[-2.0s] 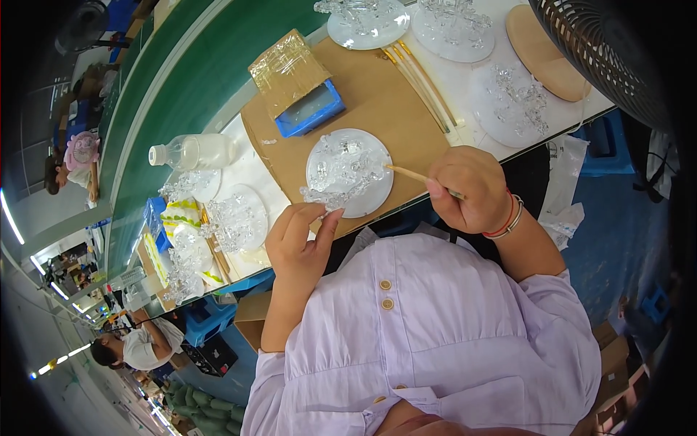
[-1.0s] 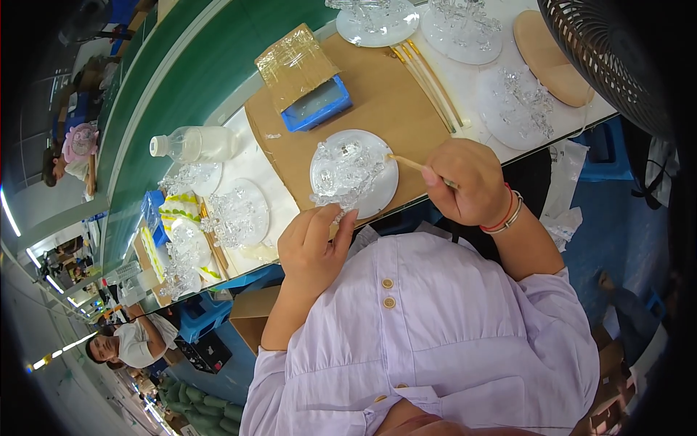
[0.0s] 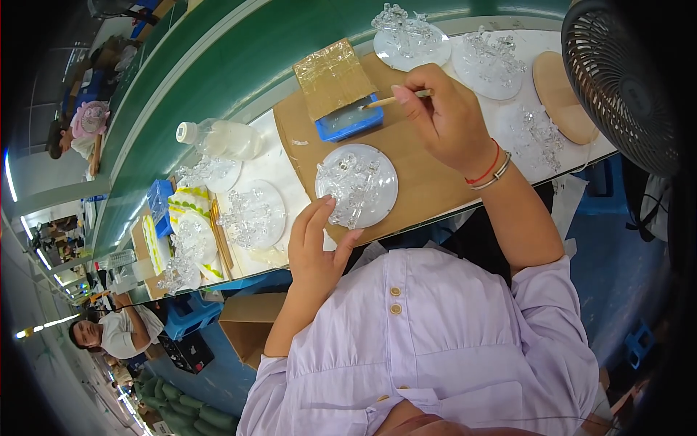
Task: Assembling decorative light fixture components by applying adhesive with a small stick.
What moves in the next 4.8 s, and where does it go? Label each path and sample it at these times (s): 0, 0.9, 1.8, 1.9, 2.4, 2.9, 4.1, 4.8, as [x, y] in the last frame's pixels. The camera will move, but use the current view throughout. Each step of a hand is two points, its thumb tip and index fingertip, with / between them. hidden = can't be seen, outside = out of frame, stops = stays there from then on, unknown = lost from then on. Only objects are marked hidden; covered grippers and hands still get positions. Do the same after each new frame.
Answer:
wooden-handled glue brush: [399, 99] [423, 179] [418, 187] [419, 200] [419, 203] [424, 177] [426, 183] [427, 208]
clear figurine on white round base: [356, 186] [357, 187] [357, 187] [356, 188] [358, 189] [360, 190] [362, 190] [370, 193]
left hand: [355, 227]/[335, 204] [362, 230]/[337, 201] [350, 230]/[332, 205] [346, 230]/[330, 205] [343, 225]/[333, 209] [349, 226]/[343, 214] [349, 223]/[344, 215] [370, 223]/[364, 218]
right hand: [395, 94]/[403, 87] [438, 175]/[441, 172] [431, 185]/[435, 183] [429, 199]/[434, 198] [428, 205]/[433, 206] [436, 173]/[440, 172] [437, 180]/[442, 180] [434, 205]/[439, 205]

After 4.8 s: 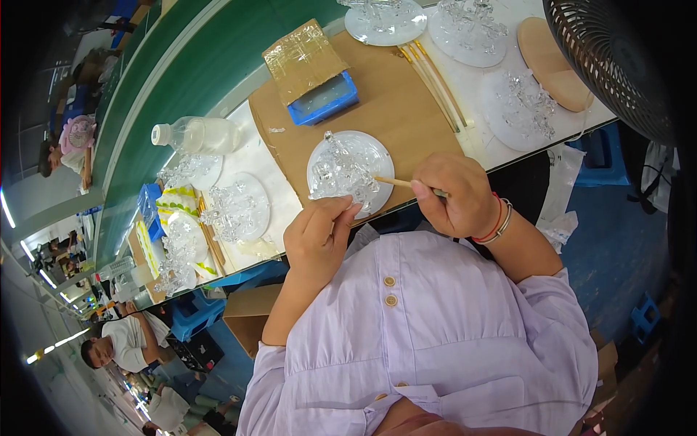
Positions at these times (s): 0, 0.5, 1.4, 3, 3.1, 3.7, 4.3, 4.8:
wooden-handled glue brush: [409, 185] [419, 177] [424, 191] [413, 103] [411, 103] [409, 118] [371, 92] [350, 72]
clear figurine on white round base: [350, 174] [351, 174] [358, 173] [253, 14] [257, 15] [231, 1] stops
clear figurine on white round base: [239, 208] [239, 208] [239, 208] [239, 208] [239, 208] [239, 208] [228, 222] [293, 182]
left hand: [353, 206]/[345, 202] [349, 207]/[348, 199] [363, 195]/[361, 190] outside [225, 1]/outside [166, 152]/[154, 135] [204, 228]/[207, 215] [278, 175]/[268, 167]
right hand: [417, 181]/[422, 182] [428, 172]/[433, 174] [430, 185]/[437, 188] [461, 188]/[457, 161] [459, 187]/[455, 162] [456, 190]/[445, 166] [396, 88]/[389, 79] [340, 71]/[354, 65]

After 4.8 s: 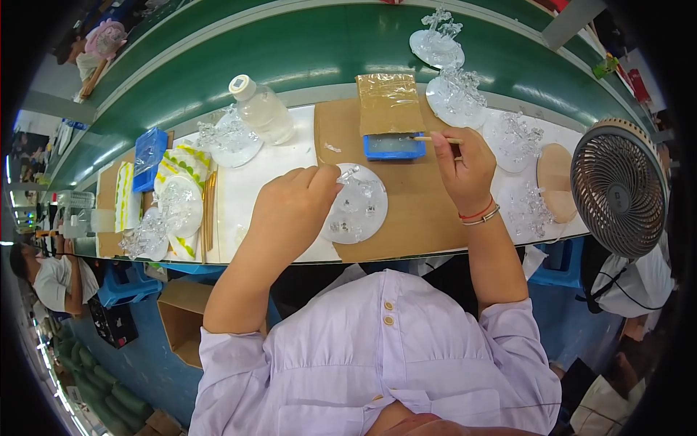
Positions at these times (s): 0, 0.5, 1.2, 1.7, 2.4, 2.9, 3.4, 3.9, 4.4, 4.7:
wooden-handled glue brush: [438, 140] [445, 137] [472, 188] [436, 225] [400, 231] [401, 209] [384, 220] [370, 235] [407, 216] [396, 221]
clear figurine on white round base: [351, 203] [355, 203] [369, 202] stops
left hand: [337, 191]/[334, 179] [337, 187]/[331, 175] [353, 183]/[348, 173] [353, 185]/[350, 174] [353, 184]/[349, 173] [356, 186]/[353, 173] [358, 187]/[356, 171] stops
right hand: [432, 135]/[443, 136] [452, 126]/[455, 129] [521, 182]/[510, 185] [455, 228]/[454, 222] [394, 247]/[405, 241] [409, 208]/[412, 208] [385, 227]/[393, 222] [369, 264]/[381, 255] [403, 223]/[413, 219] [393, 240]/[400, 235]

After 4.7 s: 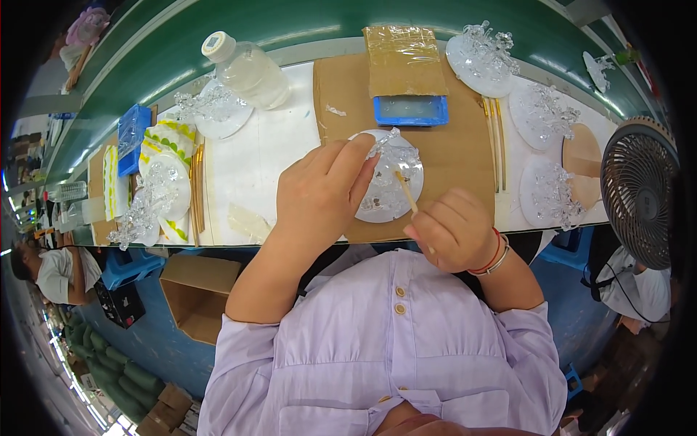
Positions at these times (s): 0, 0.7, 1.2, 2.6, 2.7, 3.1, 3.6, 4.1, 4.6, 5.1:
wooden-handled glue brush: [412, 203] [427, 184] [408, 178] [420, 183] [428, 181] [469, 179] [469, 120] [466, 111] [506, 123] [471, 212]
right hand: [408, 224]/[417, 220] [433, 195]/[441, 189] [406, 182]/[415, 175] [415, 192]/[436, 189] [424, 183]/[444, 184] [486, 175]/[488, 179] [479, 120]/[488, 118] [478, 106]/[484, 107] [551, 130]/[545, 131] [493, 221]/[501, 215]

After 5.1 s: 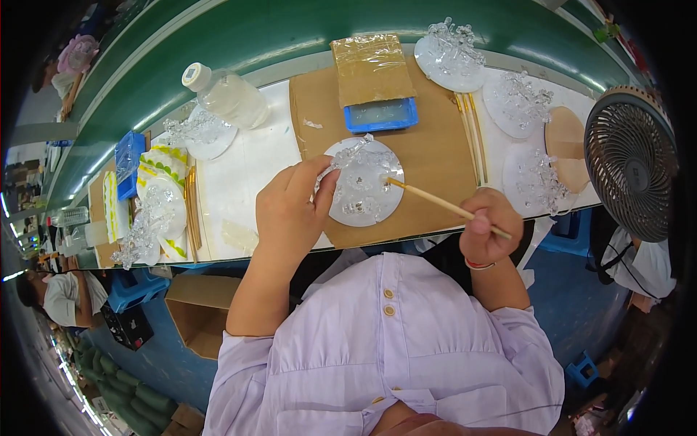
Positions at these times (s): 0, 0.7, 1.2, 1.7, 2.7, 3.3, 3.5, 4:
wooden-handled glue brush: [448, 206] [416, 198] [386, 189] [364, 180] [350, 179] [366, 163] [360, 172] [401, 190]
right hand: [470, 212]/[478, 206] [426, 203]/[435, 205] [391, 206]/[405, 206] [366, 204]/[367, 199] [348, 194]/[360, 185] [354, 159]/[373, 156] [359, 177]/[375, 173] [397, 195]/[416, 196]

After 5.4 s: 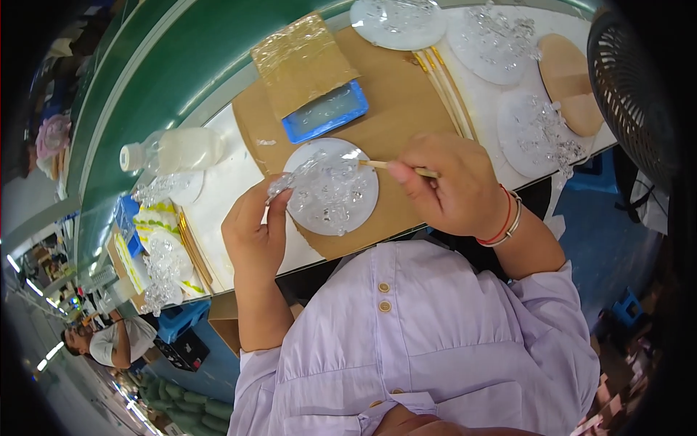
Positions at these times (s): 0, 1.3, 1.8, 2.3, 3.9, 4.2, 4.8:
wooden-handled glue brush: [396, 167] [399, 152] [397, 155] [411, 162] [420, 187] [416, 201] [414, 209]
left hand: [284, 190]/[279, 177] [281, 197]/[275, 186] [282, 199]/[277, 184] [284, 195]/[277, 183] [281, 190]/[273, 179] [282, 195]/[273, 184] [284, 201]/[272, 191]
right hand: [393, 164]/[407, 161] [398, 164]/[408, 149] [407, 163]/[408, 154] [421, 165]/[423, 163] [426, 178]/[433, 180] [421, 191]/[432, 196] [420, 202]/[428, 205]

